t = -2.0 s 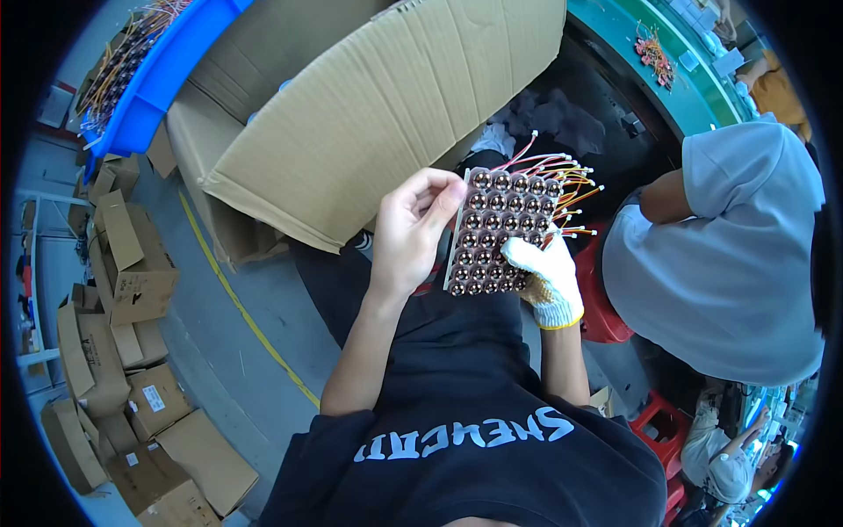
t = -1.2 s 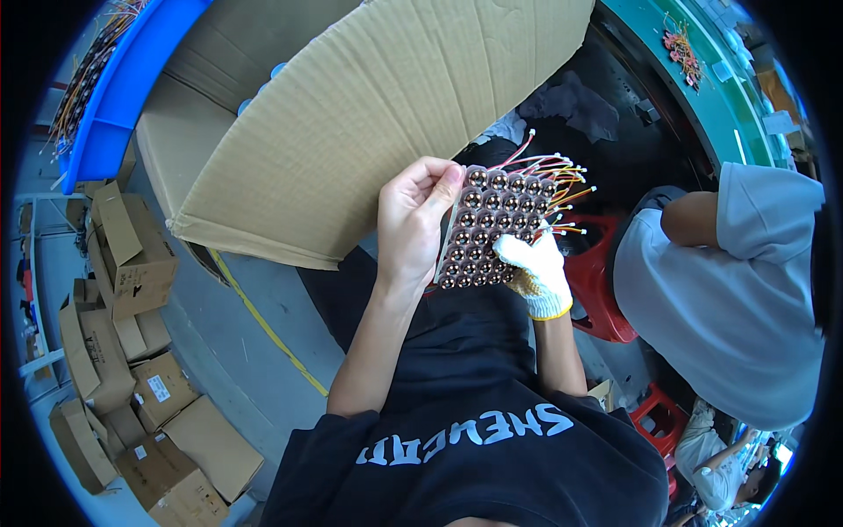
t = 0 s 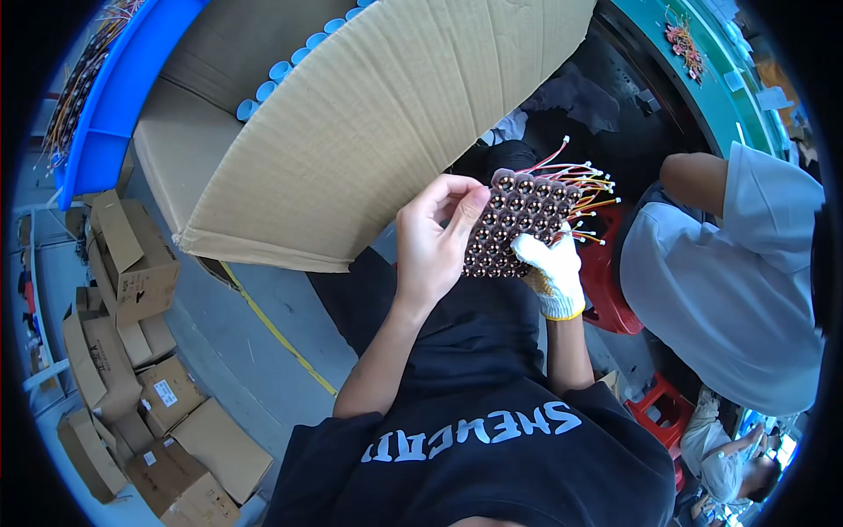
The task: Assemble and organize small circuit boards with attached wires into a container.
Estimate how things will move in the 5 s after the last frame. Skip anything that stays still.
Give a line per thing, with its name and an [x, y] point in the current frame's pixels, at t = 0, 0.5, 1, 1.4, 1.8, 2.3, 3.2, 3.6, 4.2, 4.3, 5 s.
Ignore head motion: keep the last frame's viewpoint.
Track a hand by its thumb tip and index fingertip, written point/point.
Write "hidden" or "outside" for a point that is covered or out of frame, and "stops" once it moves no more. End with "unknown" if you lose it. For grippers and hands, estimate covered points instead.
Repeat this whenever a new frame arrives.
circuit board panel with yellow wires: [519, 224] [515, 218] [525, 216] [519, 215] [522, 213] [522, 217] [537, 242] [542, 250] [535, 249] [537, 250] [507, 235]
left hand: [481, 186]/[485, 192] [470, 173]/[477, 181] [483, 163]/[490, 179] [469, 156]/[483, 171] [477, 155]/[491, 170] [492, 160]/[499, 177] [483, 224]/[481, 217] [485, 238]/[482, 233] [483, 226]/[483, 222] [484, 226]/[485, 219] [464, 186]/[472, 192]
right hand: [513, 243]/[516, 199] [503, 238]/[511, 203] [513, 236]/[531, 212] [503, 236]/[515, 209] [508, 233]/[529, 207] [522, 233]/[531, 200] [533, 257]/[545, 224] [526, 285]/[557, 228] [538, 267]/[547, 222] [538, 266]/[546, 222] [504, 251]/[519, 208]

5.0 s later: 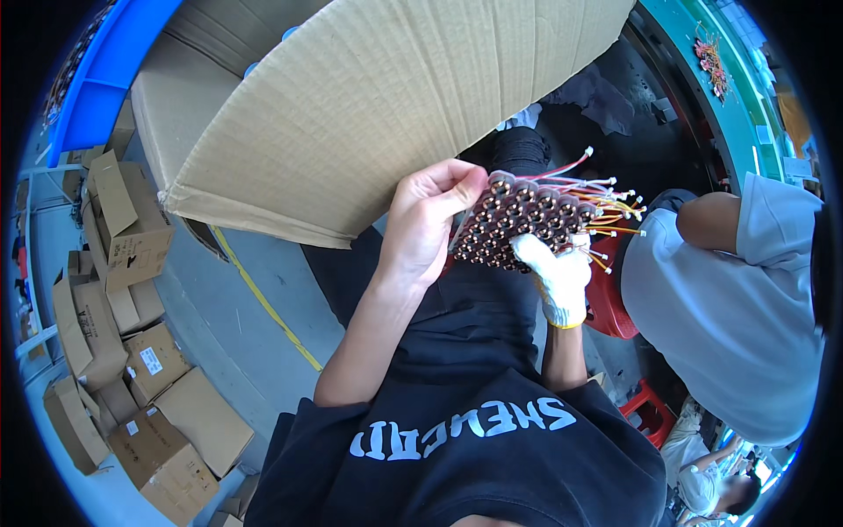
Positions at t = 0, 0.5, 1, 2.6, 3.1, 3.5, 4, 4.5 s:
circuit board panel with yellow wires: [519, 224] [523, 217] [524, 217] [512, 210] [535, 227] [534, 241] [548, 248] [539, 262]
circuit board strip with red wires: hidden hidden hidden hidden hidden hidden [495, 232] [468, 200]
left hand: [480, 168]/[489, 175] [488, 183]/[488, 188] [483, 186]/[477, 193] [466, 178]/[468, 193] [520, 181]/[517, 192] [514, 181]/[515, 201] [471, 168]/[488, 189] [435, 143]/[456, 152]
right hand: [513, 240]/[532, 198] [516, 233]/[535, 198] [517, 234]/[535, 200] [499, 228]/[519, 201] [525, 234]/[536, 206] [523, 238]/[531, 215] [539, 242]/[543, 216] [530, 272]/[537, 238]

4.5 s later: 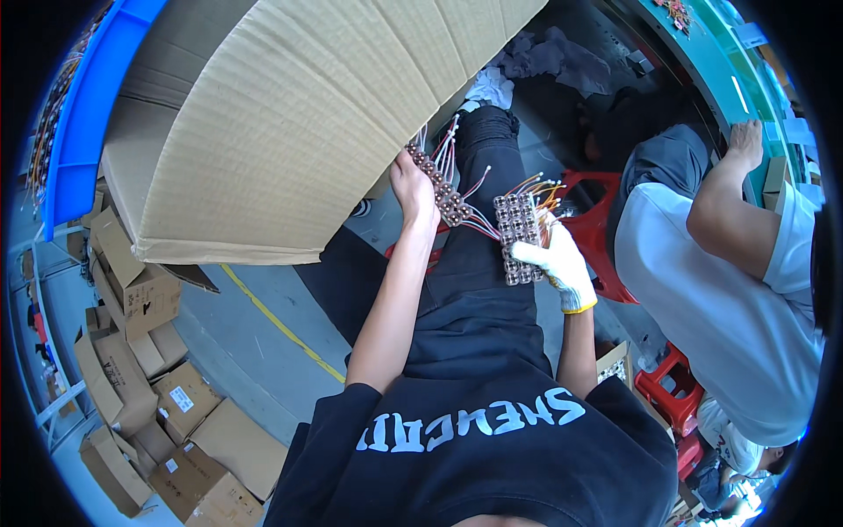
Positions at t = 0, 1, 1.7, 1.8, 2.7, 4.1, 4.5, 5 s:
circuit board strip with red wires: [441, 188] [468, 209] [446, 181] [443, 186] [489, 214] [500, 235] [470, 210] [449, 256]
left hand: [395, 140]/[419, 144] [440, 142]/[459, 154] [406, 114]/[439, 143] [405, 110]/[429, 134] [412, 171]/[412, 170] unknown
right hand: [514, 249]/[520, 214] [556, 207]/[572, 184] [467, 195]/[456, 172] [460, 192]/[456, 165] [489, 160]/[465, 156] [494, 173]/[492, 154] [434, 235]/[454, 132] [433, 285]/[433, 216]

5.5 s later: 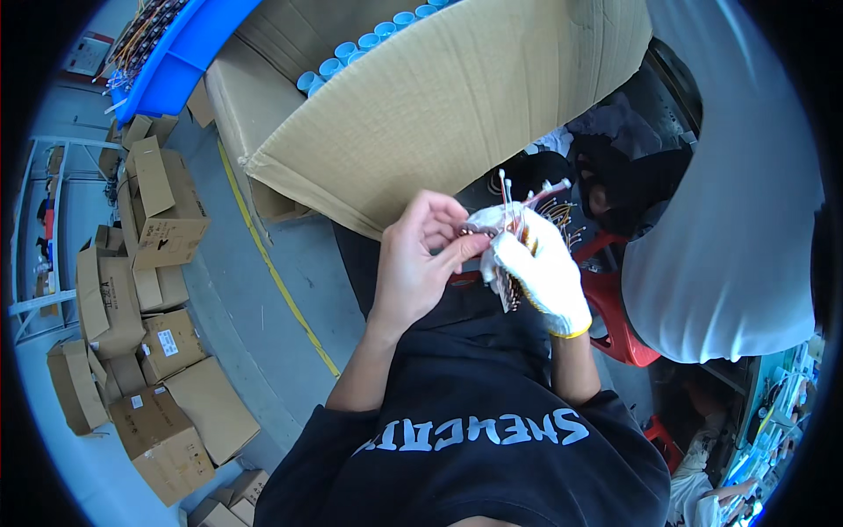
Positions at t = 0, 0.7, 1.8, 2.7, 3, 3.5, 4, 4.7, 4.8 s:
circuit board strip with red wires: [501, 261] [494, 239] [496, 244] [500, 261] [521, 232] [523, 261] [489, 246] [425, 256] [415, 254]
bunch of small round wired boards: hidden [448, 226] [466, 219] [450, 229] [474, 218] outside hidden hidden hidden
left hand: [476, 226]/[464, 217] [431, 189]/[459, 197] [462, 187]/[483, 210] [488, 241]/[475, 211] [465, 187]/[482, 202] unknown
right hand: [490, 244]/[481, 233] [445, 255]/[472, 195] [495, 239]/[493, 221] [493, 232]/[489, 230] [491, 237]/[509, 209] [513, 250]/[516, 220] [483, 264]/[489, 199] [432, 264]/[452, 189] [438, 264]/[454, 192]

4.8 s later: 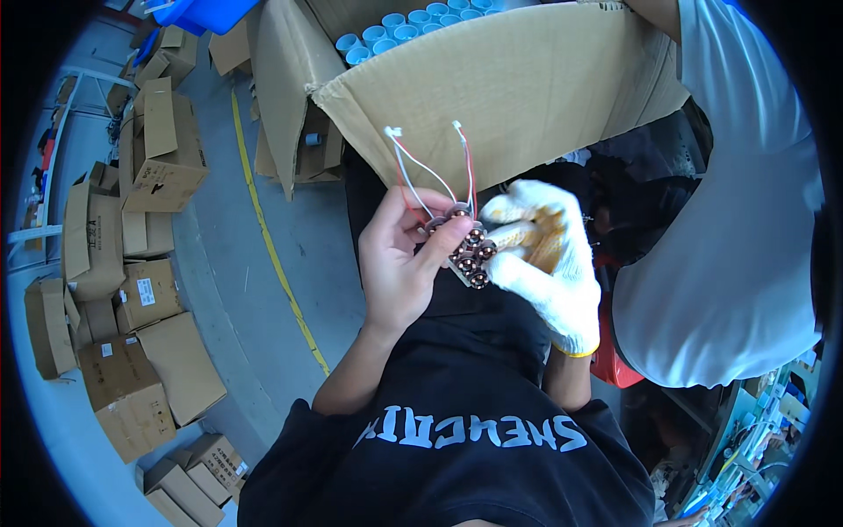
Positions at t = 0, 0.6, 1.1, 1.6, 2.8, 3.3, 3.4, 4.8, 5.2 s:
circuit board strip with red wires: [466, 248] [488, 246] [500, 261] [512, 262] [499, 271] [485, 261] [494, 256] [534, 248] [577, 266]
left hand: [474, 220]/[458, 207] [482, 206]/[491, 220] [499, 222]/[485, 194] [481, 212]/[498, 211] [494, 226]/[492, 218] [480, 214]/[488, 222] [477, 206]/[487, 214] [471, 191]/[509, 201] [477, 177]/[484, 220]
right hand: [489, 263]/[515, 193] [479, 269]/[484, 247] [500, 232]/[492, 233] [515, 234]/[506, 225] [497, 254]/[491, 235] [485, 257]/[490, 233] [495, 249]/[499, 227] [508, 255]/[538, 207] [586, 252]/[596, 222]

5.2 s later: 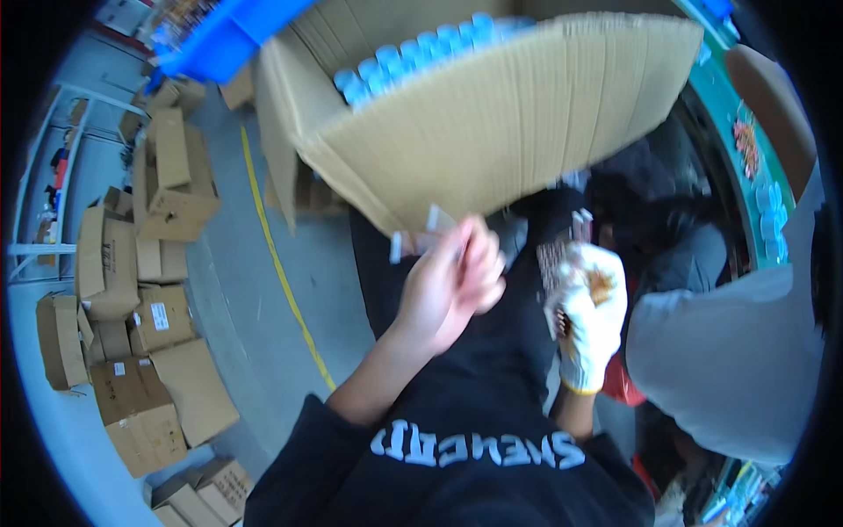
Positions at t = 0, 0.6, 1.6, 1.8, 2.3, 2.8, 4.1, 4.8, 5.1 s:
circuit board strip with red wires: [558, 296] [521, 304] [487, 276] [489, 279] [491, 270] [486, 276] [500, 308] [491, 300] [487, 299]
bunch of small round wired boards: [454, 250] outside hidden hidden hidden hidden hidden hidden hidden
left hand: [449, 219]/[458, 259] outside [474, 274]/[470, 268] [475, 263]/[472, 262] [475, 246]/[478, 252] [497, 268]/[496, 265] [492, 286]/[488, 279] [483, 256]/[481, 261] [483, 254]/[482, 261]
right hand: [565, 282]/[577, 251] [532, 298]/[533, 254] [495, 270]/[499, 239] [494, 277]/[497, 249] [490, 270]/[496, 247] [469, 298]/[516, 226] [501, 297]/[501, 274] [486, 283]/[488, 264] [484, 282]/[487, 261]

